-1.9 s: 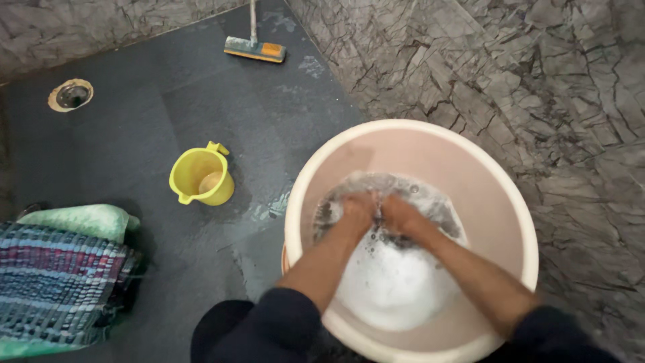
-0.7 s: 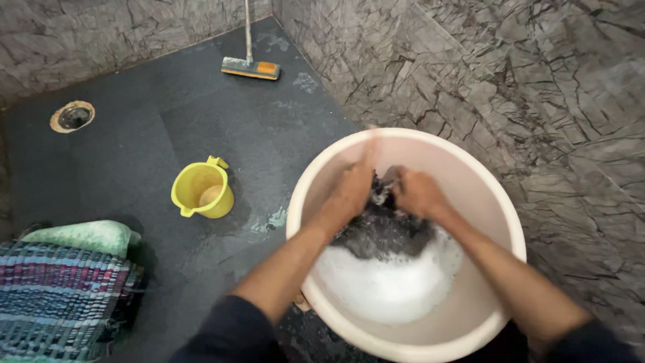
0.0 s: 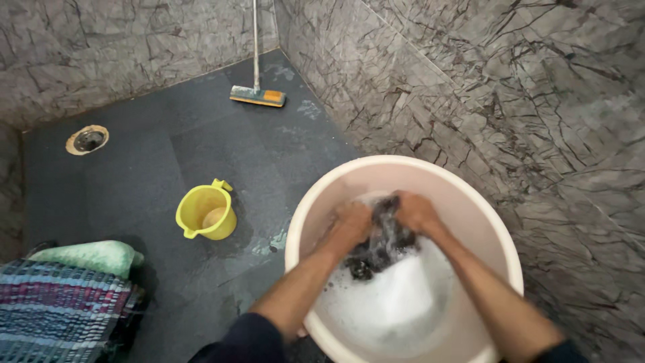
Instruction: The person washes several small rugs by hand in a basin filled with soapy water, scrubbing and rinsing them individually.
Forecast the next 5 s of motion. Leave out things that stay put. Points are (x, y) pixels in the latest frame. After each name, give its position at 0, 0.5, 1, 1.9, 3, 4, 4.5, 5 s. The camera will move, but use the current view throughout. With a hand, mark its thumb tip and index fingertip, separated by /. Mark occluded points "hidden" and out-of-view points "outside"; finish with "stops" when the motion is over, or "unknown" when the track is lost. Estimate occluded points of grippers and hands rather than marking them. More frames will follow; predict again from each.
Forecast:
dark wet small rug: (381, 240) (418, 194) (384, 237) (408, 201) (374, 240) (375, 238) (375, 237) (393, 201)
left hand: (363, 221)/(364, 214) (398, 154)/(392, 134) (369, 235)/(370, 228) (381, 157)/(360, 160) (370, 205)/(359, 199) (359, 240)/(362, 228) (356, 232)/(356, 227) (366, 151)/(359, 140)
right hand: (399, 211)/(397, 199) (463, 150)/(463, 150) (389, 243)/(389, 238) (445, 149)/(455, 142) (392, 196)/(389, 194) (388, 241)/(385, 238) (385, 195)/(382, 196) (451, 136)/(450, 124)

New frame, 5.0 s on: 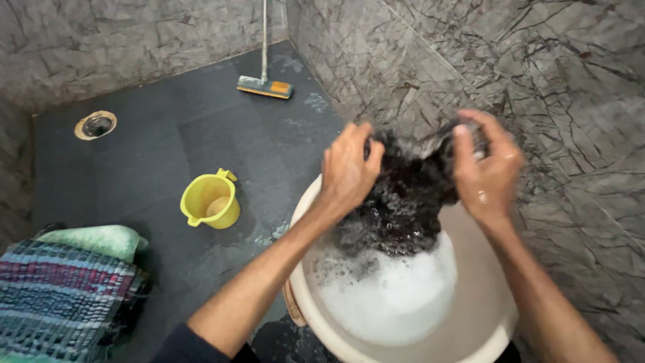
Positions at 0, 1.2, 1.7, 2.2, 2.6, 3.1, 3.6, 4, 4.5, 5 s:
dark wet small rug: (401, 197) (394, 232) (452, 195) (401, 240) (408, 189) (398, 217) (417, 209) (386, 233) (381, 222) (391, 219)
left hand: (376, 145)/(368, 134) (408, 185)/(399, 176) (390, 239)/(380, 226) (405, 180)/(414, 189) (403, 140)/(417, 140) (361, 161)/(366, 166) (372, 163)/(363, 146) (373, 229)/(376, 211) (367, 242)/(365, 237) (354, 197)/(352, 197)
right hand: (463, 131)/(463, 119) (394, 201)/(390, 173) (516, 116)/(519, 112) (409, 207)/(423, 173) (388, 238)/(431, 196) (465, 197)/(456, 176) (475, 163)/(487, 146) (404, 233)/(392, 201) (388, 238)/(381, 223) (429, 177)/(422, 159)

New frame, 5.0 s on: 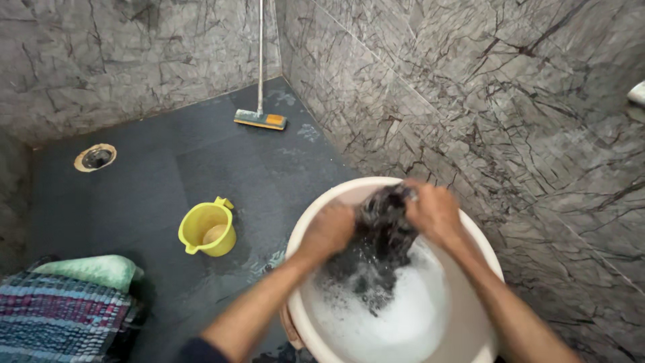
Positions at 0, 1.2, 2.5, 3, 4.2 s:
dark wet small rug: (377, 240) (370, 254) (370, 259) (381, 257) (377, 252)
left hand: (342, 219)/(340, 219) (367, 245)/(362, 240) (361, 271)/(360, 263) (391, 209)/(391, 193) (373, 173)/(382, 180)
right hand: (410, 199)/(403, 182) (372, 239)/(373, 231) (381, 276)/(379, 268) (387, 225)/(383, 194) (387, 231)/(410, 204)

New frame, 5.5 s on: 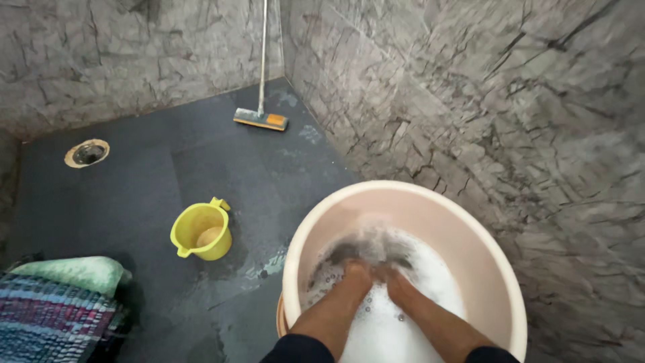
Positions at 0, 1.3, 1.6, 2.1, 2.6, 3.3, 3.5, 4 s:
dark wet small rug: (371, 257) (377, 264) (382, 288) (386, 274) (387, 307) (402, 286) (400, 292) (388, 288)
left hand: (375, 288)/(370, 265) (358, 281)/(354, 276) (376, 286)/(368, 280) (373, 282)/(368, 273) (368, 321)/(364, 318) (361, 254)/(369, 243) (363, 249)/(367, 241) (362, 241)/(370, 230)
right hand: (375, 291)/(372, 279) (387, 288)/(381, 276) (390, 276)/(387, 267) (415, 271)/(410, 253) (393, 342)/(390, 338) (377, 310)/(376, 300) (370, 311)/(367, 303) (403, 267)/(402, 244)

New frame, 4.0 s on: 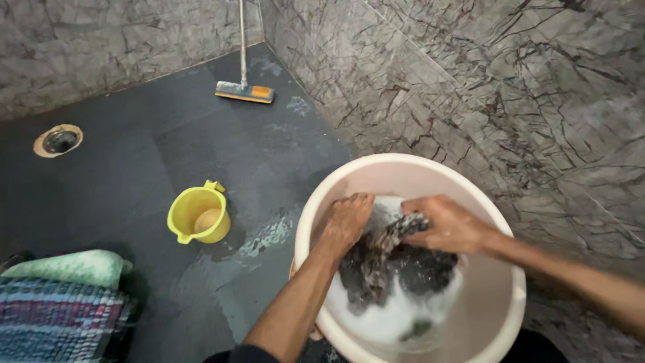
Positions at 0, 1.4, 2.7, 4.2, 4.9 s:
dark wet small rug: (393, 257) (384, 266) (380, 255) (393, 246) (387, 259)
left hand: (361, 211)/(369, 200) (359, 192)/(373, 156) (352, 192)/(366, 156) (360, 192)/(369, 155) (360, 192)/(370, 157)
right hand: (408, 235)/(405, 212) (372, 265)/(364, 254) (379, 251)/(368, 240) (392, 230)/(394, 200) (382, 241)/(367, 231)

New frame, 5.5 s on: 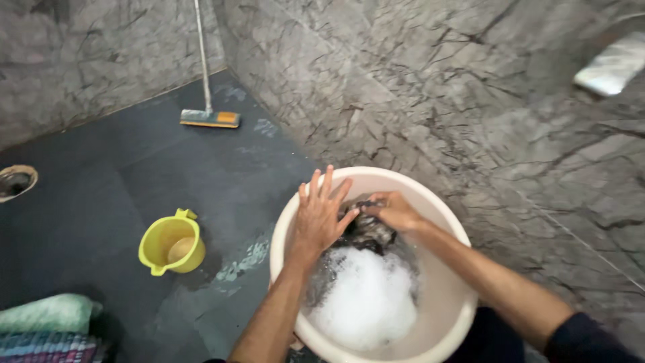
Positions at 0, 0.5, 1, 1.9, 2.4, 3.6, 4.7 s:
dark wet small rug: (367, 228) (358, 239) (340, 243) (329, 243) (338, 238) (344, 250) (357, 241)
left hand: (356, 210)/(347, 178) (357, 228)/(353, 207) (354, 215)/(342, 215) (343, 221)/(334, 217) (342, 220)/(339, 206) (380, 197)/(379, 171) (375, 191)/(369, 160)
right hand: (365, 210)/(369, 208) (363, 224)/(353, 209) (430, 138)/(377, 139) (357, 182)/(342, 196) (371, 232)/(369, 204) (420, 226)/(426, 186) (417, 234)/(426, 184)

